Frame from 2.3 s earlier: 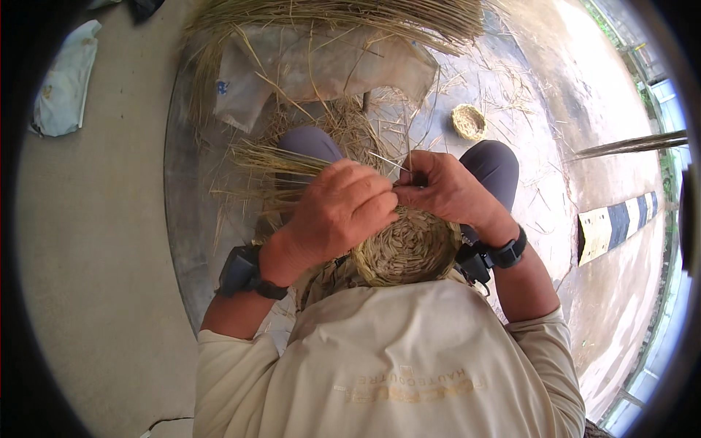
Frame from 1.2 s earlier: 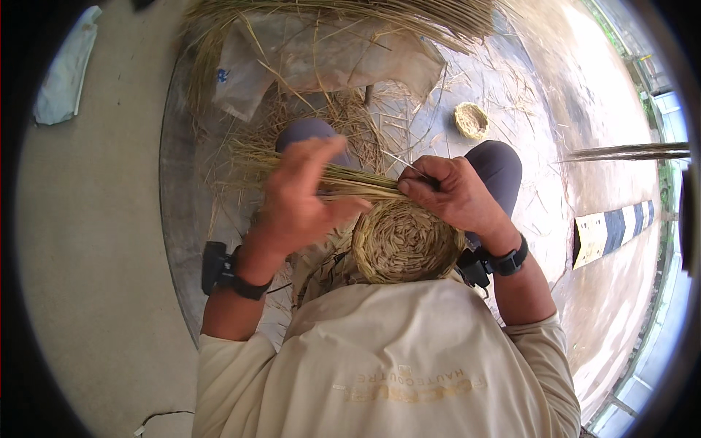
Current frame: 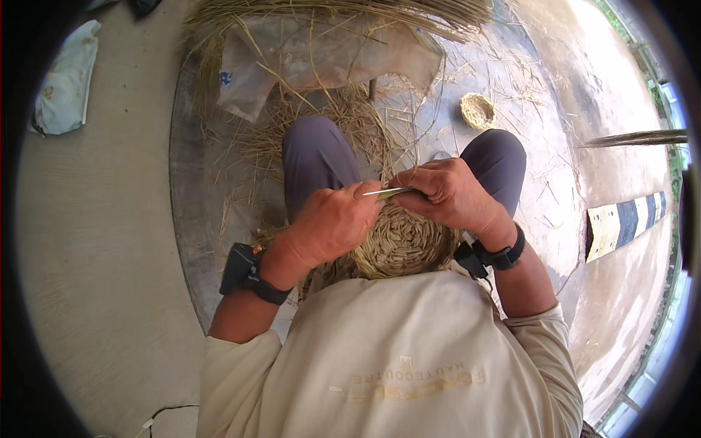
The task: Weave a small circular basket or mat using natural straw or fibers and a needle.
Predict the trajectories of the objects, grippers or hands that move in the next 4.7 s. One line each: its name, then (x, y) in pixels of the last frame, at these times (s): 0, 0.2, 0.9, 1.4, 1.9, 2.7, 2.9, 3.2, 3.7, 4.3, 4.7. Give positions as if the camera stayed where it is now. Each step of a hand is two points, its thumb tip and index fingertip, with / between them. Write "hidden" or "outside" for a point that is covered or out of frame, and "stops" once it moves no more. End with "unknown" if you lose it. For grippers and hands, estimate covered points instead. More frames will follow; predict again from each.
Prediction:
round woven straw basket with green rim: (403, 234) (408, 229) (404, 222) (313, 157) (371, 192) (387, 188) (401, 196) (387, 189) (402, 216) (314, 182) (200, 191)
long metal needle with thread: (387, 192) (378, 217) (348, 305) (356, 247) (364, 189) (362, 189) (352, 176) (337, 156) (378, 139) hidden hidden
left hand: (373, 208)/(372, 194) (375, 202)/(376, 181) (377, 203)/(377, 179) (272, 147)/(268, 143) (325, 173)/(321, 160) (343, 178)/(336, 164) (357, 187)/(349, 170) (344, 177)/(335, 156) (369, 199)/(375, 176) (279, 168)/(278, 147) (175, 181)/(170, 168)
right hand: (400, 201)/(400, 188) (461, 137)/(446, 143) (376, 305)/(355, 297) (565, 191)/(560, 175) (397, 220)/(393, 208) (380, 211)/(378, 205) (370, 196)/(372, 194) (373, 211)/(379, 210) (382, 156)/(398, 157) (583, 107)/(561, 86) (642, 190)/(641, 175)

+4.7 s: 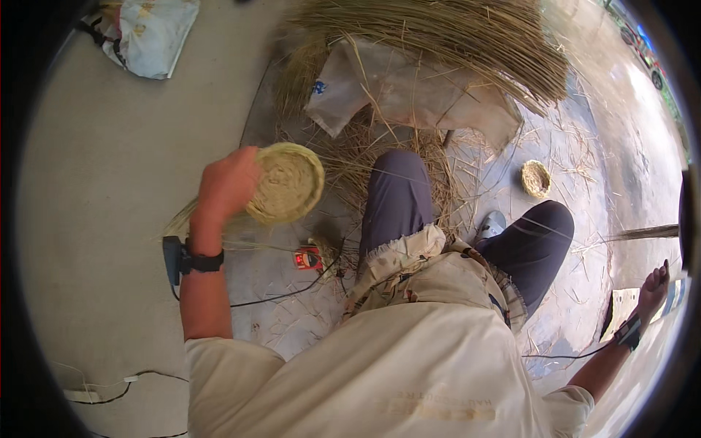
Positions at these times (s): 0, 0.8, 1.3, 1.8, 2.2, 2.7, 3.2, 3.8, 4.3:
round woven straw basket with green rim: (283, 183) (453, 263) (449, 265) (450, 267) (459, 251) (437, 248) (403, 192) (443, 223) (460, 225)
long metal needle with thread: hidden hidden (467, 211) (419, 271) (360, 332) (448, 289) (439, 258) (429, 223) (421, 195)
left hand: (260, 165)/(258, 151) (440, 235)/(461, 214) (431, 240)/(450, 216) (425, 238)/(434, 218) (429, 235)/(438, 210) (412, 216)/(405, 209) (365, 173)/(360, 166) (407, 202)/(405, 188) (421, 211)/(416, 199)
right hand: (663, 268)/(665, 255) (521, 223)/(508, 238) (475, 234)/(481, 236) (484, 234)/(484, 236) (396, 301)/(378, 287) (462, 279)/(454, 273) (594, 256)/(590, 243) (444, 247)/(443, 237) (435, 228)/(440, 227)

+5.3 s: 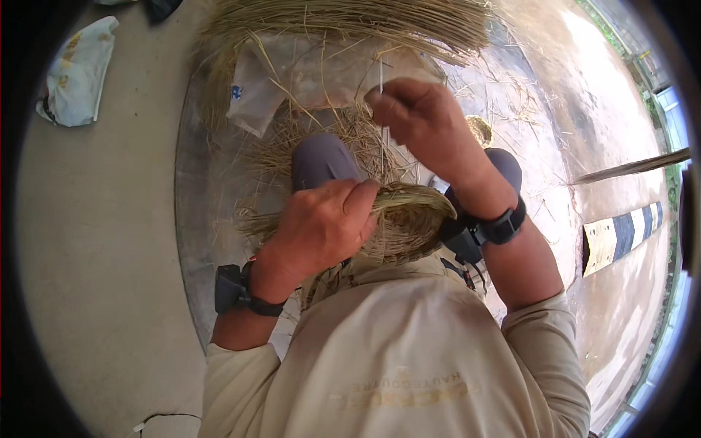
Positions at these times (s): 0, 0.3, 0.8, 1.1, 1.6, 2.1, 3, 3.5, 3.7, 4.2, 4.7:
round woven straw basket with green rim: (399, 223) (347, 203) (248, 195) (352, 224) (378, 239) (377, 241) (387, 240) (376, 230) (365, 226) (267, 174) (351, 202)
long metal needle with thread: (381, 82) (382, 98) (384, 125) (385, 142) hidden hidden (434, 87) (338, 293) (404, 244) (384, 225) (363, 206)
left hand: (362, 210)/(367, 184) (312, 191)/(311, 165) (214, 187)/(208, 173) (309, 202)/(322, 166) (345, 209)/(363, 182) (342, 218)/(355, 187) (354, 215)/(359, 193) (346, 216)/(343, 197) (333, 204)/(325, 205) (233, 176)/(227, 180) (307, 192)/(300, 180)
right hand: (367, 121)/(370, 128) (509, 84)/(470, 64) (628, 151)/(629, 138) (418, 172)/(397, 138) (457, 204)/(445, 222) (442, 165)/(450, 166) (437, 100)/(417, 107) (363, 288)/(366, 278) (411, 248)/(401, 239) (622, 205)/(617, 195) (389, 229)/(392, 223)

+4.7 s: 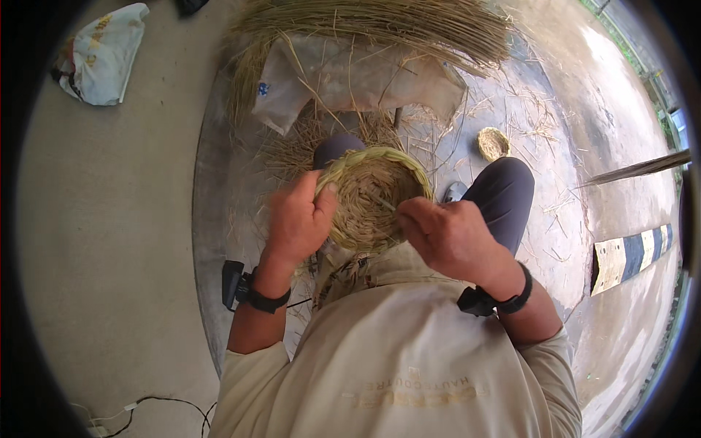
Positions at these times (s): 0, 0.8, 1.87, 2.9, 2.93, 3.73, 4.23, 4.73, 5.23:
round woven straw basket with green rim: (372, 199) (397, 202) (413, 226) (341, 220) (357, 225) (403, 241) (401, 242) (391, 255) (401, 225)
long metal needle with thread: (384, 203) (373, 202) (403, 107) hidden hidden hidden hidden hidden (377, 291)
left hand: (330, 186)/(324, 174) (352, 192)/(346, 181) (384, 212)/(386, 193) (306, 191)/(305, 172) (320, 196)/(322, 174) (378, 211)/(394, 190) (360, 216)/(365, 199) (377, 213)/(382, 189) (368, 205)/(363, 197)
right hand: (408, 226)/(412, 221) (393, 228)/(392, 218) (394, 131)/(398, 141) (580, 169)/(575, 142) (550, 172)/(541, 141) (471, 116)/(453, 128) (458, 190)/(452, 209) (344, 217)/(330, 206) (390, 272)/(381, 267)

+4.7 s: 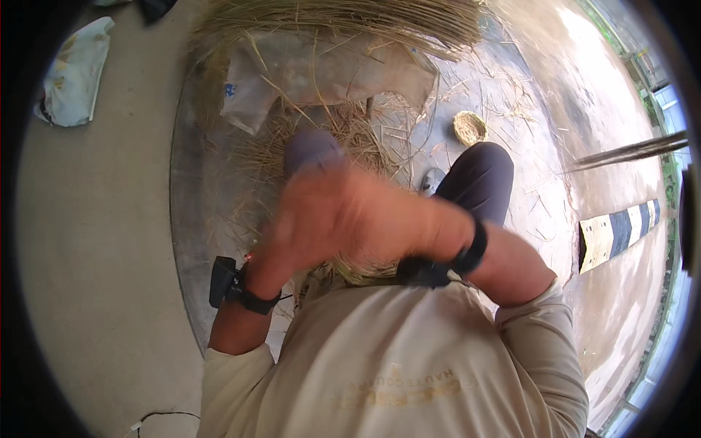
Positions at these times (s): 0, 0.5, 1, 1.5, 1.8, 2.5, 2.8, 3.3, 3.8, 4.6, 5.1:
round woven straw basket with green rim: (370, 254) (379, 221) (300, 176) (367, 204) (372, 204) (376, 200) (374, 221) (380, 221) (229, 196) (384, 237) (383, 240)
long metal needle with thread: hidden (358, 294) (355, 245) (352, 201) (354, 202) (332, 174) (343, 159) (365, 174) hidden hidden (393, 175)
left hand: (353, 212)/(357, 187) (344, 203)/(338, 195) (262, 169)/(255, 169) (322, 190)/(318, 178) (327, 190)/(323, 177) (333, 189)/(328, 172) (349, 205)/(345, 187) (351, 208)/(350, 188) (203, 188)/(198, 173) (354, 204)/(371, 178) (347, 214)/(356, 188)
right hand: (316, 224)/(302, 212) (370, 274)/(360, 269) (616, 194)/(613, 182) (378, 227)/(374, 216) (378, 229)/(377, 219) (365, 224)/(371, 224) (380, 188)/(387, 188) (392, 127)/(372, 123) (630, 180)/(633, 163) (449, 182)/(441, 198) (405, 193)/(412, 197)

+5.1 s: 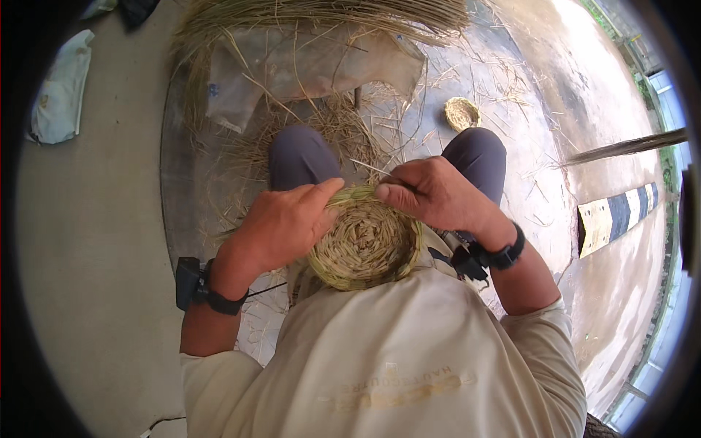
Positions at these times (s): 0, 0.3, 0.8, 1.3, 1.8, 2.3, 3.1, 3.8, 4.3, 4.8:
round woven straw basket with green rim: (365, 237) (368, 235) (379, 217) (355, 220) (334, 193) (353, 200) (351, 202) (330, 205) (256, 210) (353, 231)
long metal needle with thread: (371, 168) (345, 223) (293, 335) (422, 231) (407, 204) (338, 200) (296, 147) hidden hidden (397, 177)
left hand: (327, 211)/(335, 184) (327, 212)/(330, 191) (329, 210)/(332, 182) (313, 194)/(305, 193) (291, 179)/(286, 172) (306, 185)/(301, 174) (316, 195)/(311, 170) (287, 193)/(287, 171) (218, 203)/(217, 184) (315, 202)/(337, 174)
right hand: (384, 187)/(394, 189) (395, 195)/(403, 196) (312, 297)/(298, 284) (437, 228)/(426, 209) (446, 220)/(438, 202) (362, 219)/(359, 212) (357, 194)/(366, 193) (497, 68)/(460, 45) (600, 137)/(594, 118) (405, 193)/(402, 199)

